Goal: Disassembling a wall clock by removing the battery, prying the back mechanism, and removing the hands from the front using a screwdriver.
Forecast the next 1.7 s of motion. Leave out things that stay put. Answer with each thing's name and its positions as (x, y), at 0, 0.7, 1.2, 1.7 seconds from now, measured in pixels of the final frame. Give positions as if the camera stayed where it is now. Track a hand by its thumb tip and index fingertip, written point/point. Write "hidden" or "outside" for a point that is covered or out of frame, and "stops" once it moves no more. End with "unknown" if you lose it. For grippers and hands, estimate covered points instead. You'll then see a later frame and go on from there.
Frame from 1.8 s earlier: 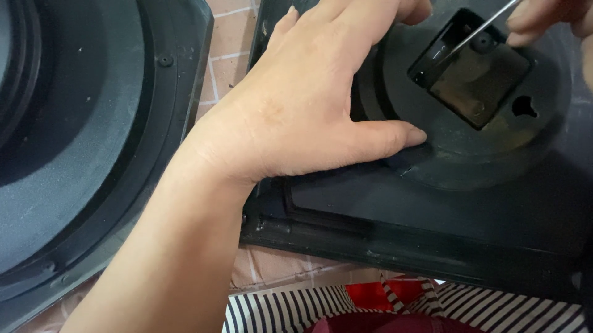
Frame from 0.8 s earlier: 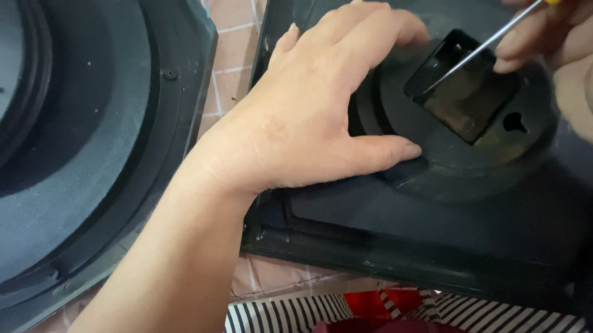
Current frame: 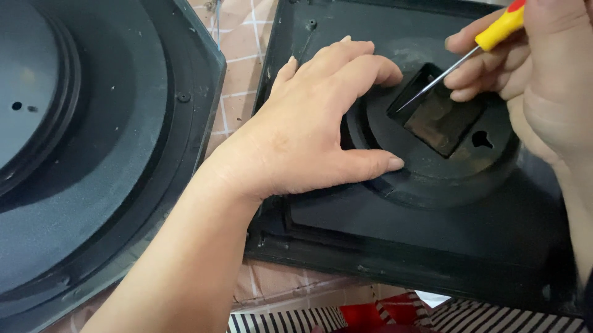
square wall clock with brown frame and black back: (431, 130) (438, 135) (448, 138) (448, 142)
yellow and red screwdriver: (480, 46) (566, 30) (574, 80) (584, 74)
left hand: (394, 164)/(395, 86) (401, 109)/(396, 100) (458, 136)/(410, 122) (458, 133)/(413, 119)
right hand: outside/(451, 45) outside/(555, 21) outside/(553, 68) outside/(562, 59)

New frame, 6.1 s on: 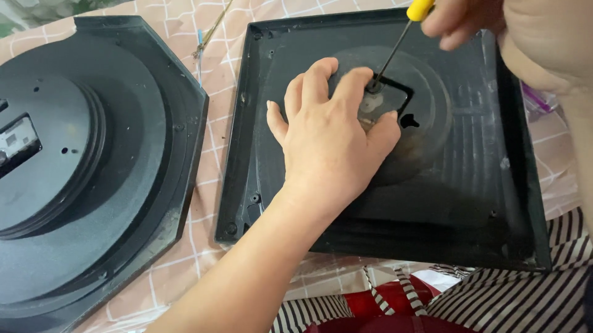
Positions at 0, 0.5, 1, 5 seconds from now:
square wall clock with brown frame and black back: (382, 130) (381, 130) (381, 131) (374, 107)
left hand: (390, 121)/(370, 80) (390, 121)/(371, 85) (392, 53)/(381, 33) (405, 129)/(361, 74)

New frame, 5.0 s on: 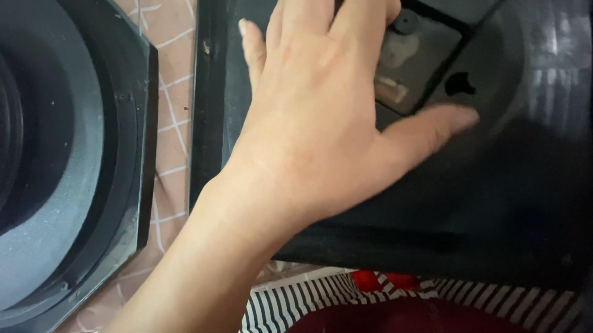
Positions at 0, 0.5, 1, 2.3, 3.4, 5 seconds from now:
square wall clock with brown frame and black back: (417, 83) (430, 91) (461, 119) (414, 95) hidden (320, 142)
left hand: (465, 116)/(396, 17) (478, 194)/(435, 28) (472, 181)/(421, 96) (501, 230)/(438, 100) unknown

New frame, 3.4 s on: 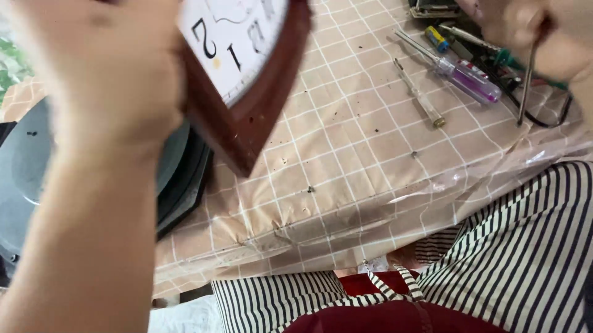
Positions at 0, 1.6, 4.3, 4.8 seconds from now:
square wall clock with brown frame and black back: (236, 46) (309, 128) (301, 125) (300, 124)
yellow and red screwdriver: (528, 79) (415, 74) (434, 74) (440, 71)
left hand: outside/(154, 11) (246, 131)/(247, 126) stops
right hand: outside/(526, 0) (440, 78)/(434, 75) (473, 64)/(452, 85) (458, 72)/(479, 76)

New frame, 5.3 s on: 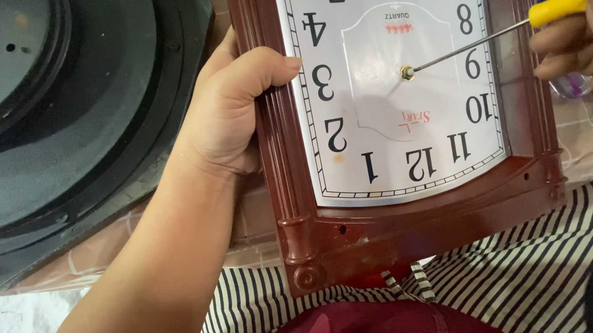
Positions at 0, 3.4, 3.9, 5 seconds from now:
square wall clock with brown frame and black back: (406, 83) (410, 85) (422, 83) (427, 87)
yellow and red screwdriver: (524, 22) hidden (498, 131) (483, 132)
left hand: (290, 65)/(289, 40) (287, 68)/(284, 49) (303, 40)/(297, 39) (304, 60)/(287, 25)

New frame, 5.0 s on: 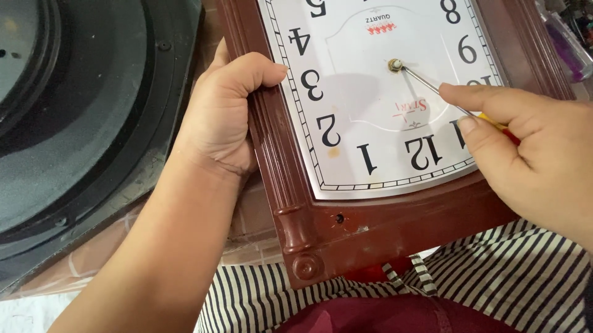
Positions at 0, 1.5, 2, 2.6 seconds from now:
yellow and red screwdriver: (473, 116) (422, 38) (426, 43) (423, 49)
left hand: (277, 71)/(261, 46) (276, 76)/(265, 37) stops
right hand: (473, 122)/(446, 89) (409, 68)/(414, 79) (410, 59)/(414, 66) (410, 59)/(417, 63)

